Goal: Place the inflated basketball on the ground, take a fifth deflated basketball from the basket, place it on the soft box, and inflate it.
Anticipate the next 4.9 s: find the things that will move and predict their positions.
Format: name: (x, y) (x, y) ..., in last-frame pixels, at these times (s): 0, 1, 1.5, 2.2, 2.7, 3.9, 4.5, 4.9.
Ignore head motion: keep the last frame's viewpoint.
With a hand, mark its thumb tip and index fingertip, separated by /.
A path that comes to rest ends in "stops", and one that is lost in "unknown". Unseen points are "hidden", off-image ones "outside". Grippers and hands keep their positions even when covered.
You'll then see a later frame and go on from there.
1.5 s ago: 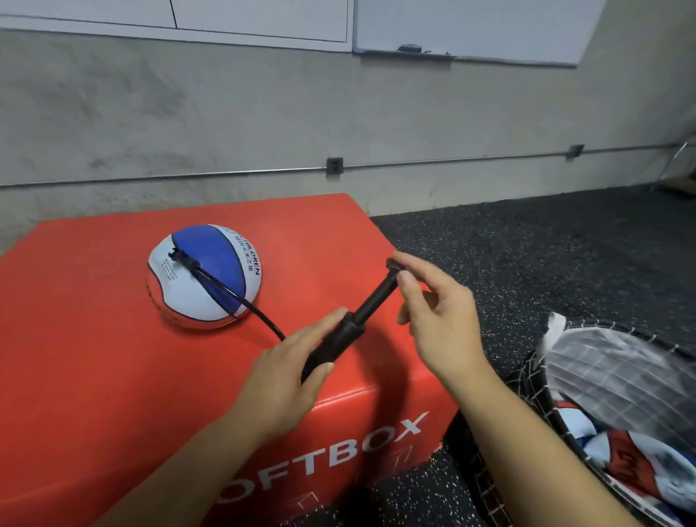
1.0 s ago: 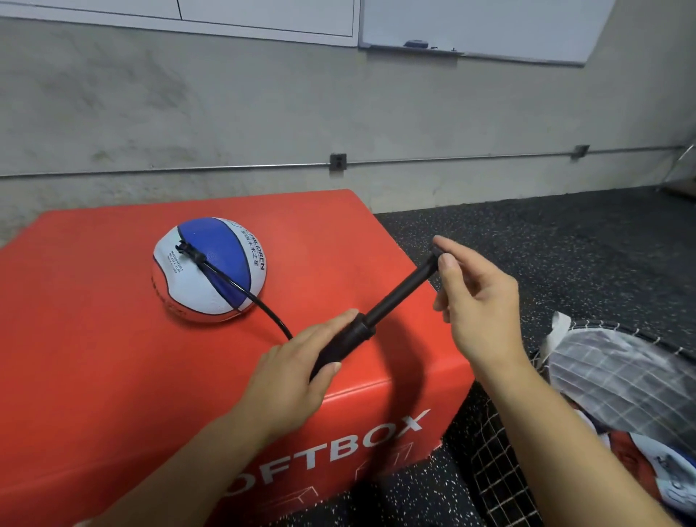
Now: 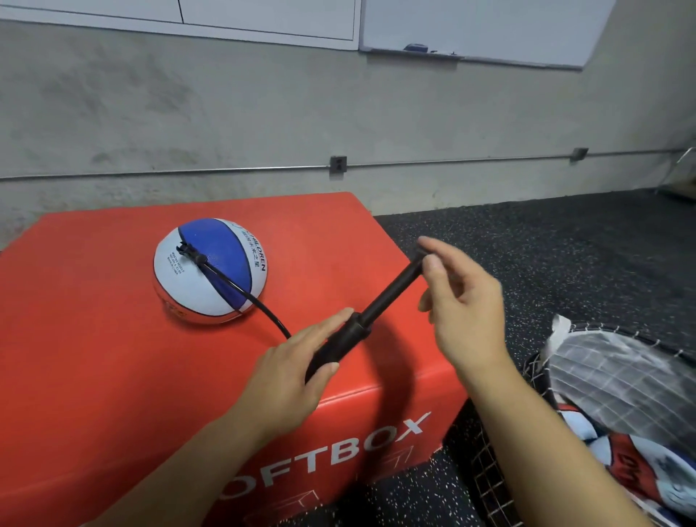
black hand pump with hose: (340, 342) (330, 339) (345, 344) (329, 341) (332, 341) (325, 338) (348, 348) (344, 349)
left hand: (334, 365)/(351, 307) (328, 361)/(338, 305) (339, 364)/(355, 309) (326, 362)/(337, 305) (329, 361)/(342, 305) (322, 359)/(332, 304) (340, 367)/(360, 316) (337, 365)/(355, 315)
right hand: (430, 259)/(421, 241) (365, 300)/(355, 286) (443, 261)/(435, 245) (391, 276)/(381, 264) (375, 296)/(366, 282) (366, 287)/(356, 276) (447, 276)/(442, 261) (462, 263)/(454, 255)

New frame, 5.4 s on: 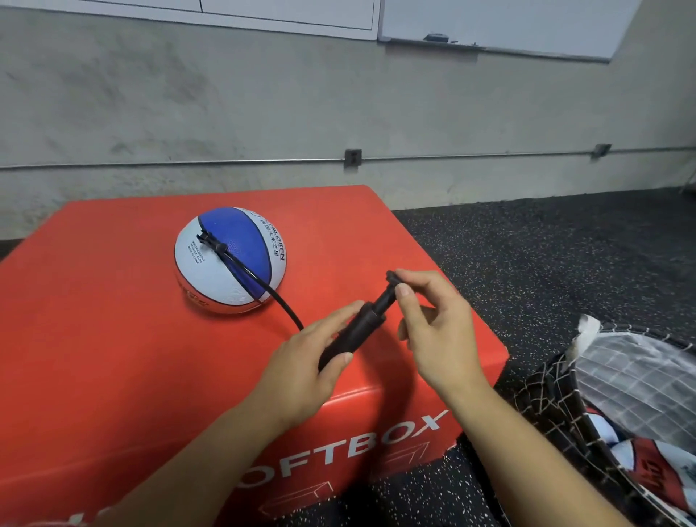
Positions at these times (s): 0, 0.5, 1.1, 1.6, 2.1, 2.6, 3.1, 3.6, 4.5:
right hand: (403, 286)/(395, 278) (433, 282)/(426, 272) (466, 259)/(458, 249) (388, 292)/(379, 283) (449, 265)/(443, 256) (491, 250)/(483, 241) (393, 284)/(384, 275) (418, 280)/(411, 270) (449, 244)/(440, 233)

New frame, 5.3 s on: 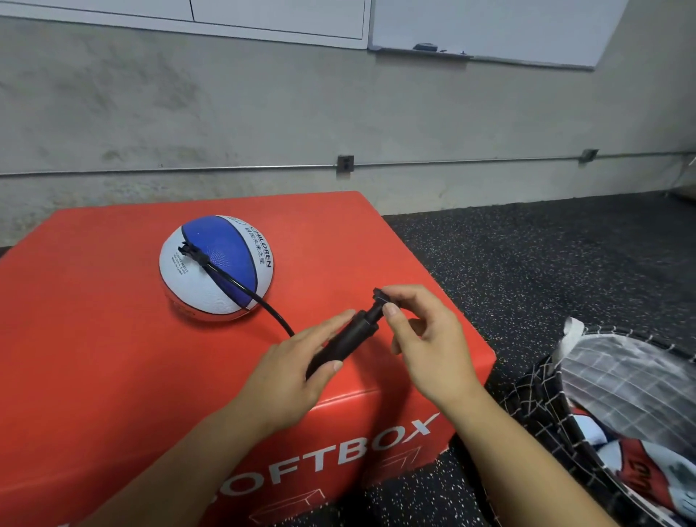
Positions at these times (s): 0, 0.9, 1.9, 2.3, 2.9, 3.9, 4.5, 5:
black hand pump with hose: (344, 342) (332, 345) (308, 346) (304, 347) (360, 320) (313, 296) (287, 304) (283, 304)
inflated red, white and blue basketball: (216, 267) (216, 267) (205, 265) (212, 266) (213, 299) (215, 324) stops
left hand: (339, 363)/(353, 309) (328, 365)/(343, 309) (178, 291)/(138, 235) (224, 297)/(160, 229) (229, 338)/(172, 256) (236, 353)/(182, 274) (254, 363)/(204, 274) (247, 377)/(198, 276)
right hand: (388, 305)/(381, 293) (437, 245)/(427, 235) (352, 286)/(340, 278) (347, 287)/(335, 276) (377, 270)/(364, 264) (301, 294)/(301, 237) (272, 290)/(256, 263) (260, 294)/(249, 278)

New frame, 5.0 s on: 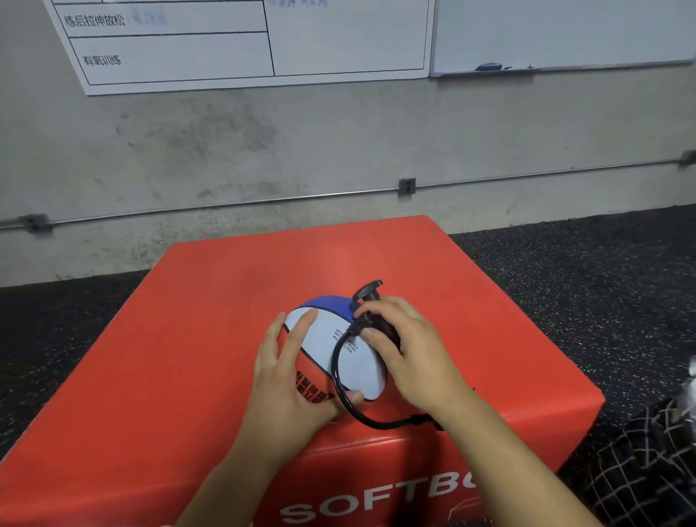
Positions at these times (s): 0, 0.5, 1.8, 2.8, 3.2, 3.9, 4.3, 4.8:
black hand pump with hose: (389, 339) (398, 341) (431, 379) (407, 350) stops
inflated red, white and blue basketball: (331, 351) (336, 354) (312, 338) (288, 354) (254, 379) hidden hidden hidden
left hand: (365, 407)/(317, 313) (362, 403)/(320, 315) (330, 381)/(292, 306) (296, 389)/(253, 311) (240, 396)/(202, 319) unknown
right hand: (366, 328)/(356, 313) (371, 334)/(360, 319) (402, 339)/(403, 318) (300, 375)/(330, 302) (288, 395)/(308, 306) unknown

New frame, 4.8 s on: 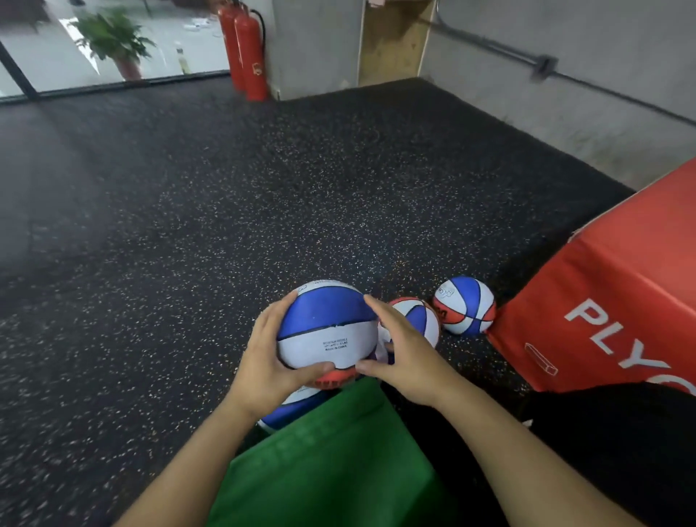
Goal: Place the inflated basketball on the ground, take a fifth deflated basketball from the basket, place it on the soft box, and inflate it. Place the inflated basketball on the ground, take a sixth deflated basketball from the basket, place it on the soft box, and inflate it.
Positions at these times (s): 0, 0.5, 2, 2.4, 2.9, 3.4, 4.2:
inflated red, white and blue basketball: (327, 332) (205, 389) (209, 440) (209, 440) (214, 461) (214, 461) hidden
left hand: (334, 370)/(300, 294) (208, 420)/(179, 355) (205, 468)/(190, 406) (208, 463)/(188, 401) (288, 382)/(257, 306) outside unknown
right hand: (355, 365)/(365, 292) (338, 387)/(340, 317) (338, 408)/(336, 339) (340, 406)/(339, 337) (370, 398)/(366, 318) outside unknown

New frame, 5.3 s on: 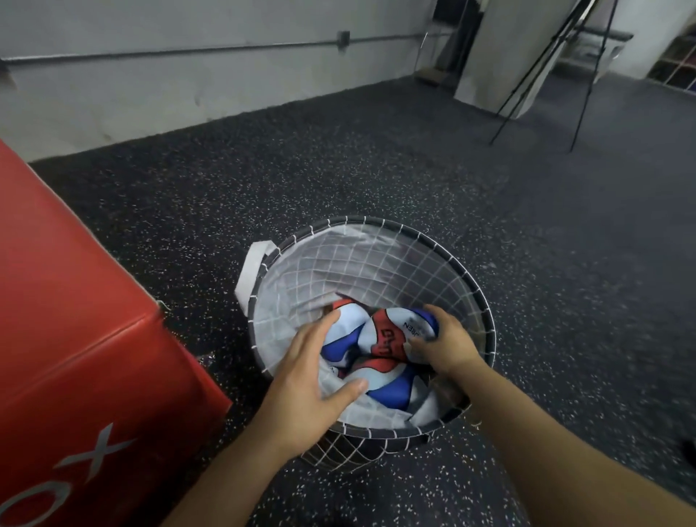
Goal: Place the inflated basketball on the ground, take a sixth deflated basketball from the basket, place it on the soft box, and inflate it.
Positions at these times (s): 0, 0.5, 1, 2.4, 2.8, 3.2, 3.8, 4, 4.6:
deflated red, white and blue basketball: (400, 335) (401, 339) (381, 321) hidden hidden hidden hidden hidden hidden
left hand: (366, 382)/(341, 310) (355, 387)/(330, 313) (341, 391)/(314, 305) unknown
right hand: (408, 339)/(426, 306) (420, 328)/(427, 323) (427, 304)/(423, 296) unknown

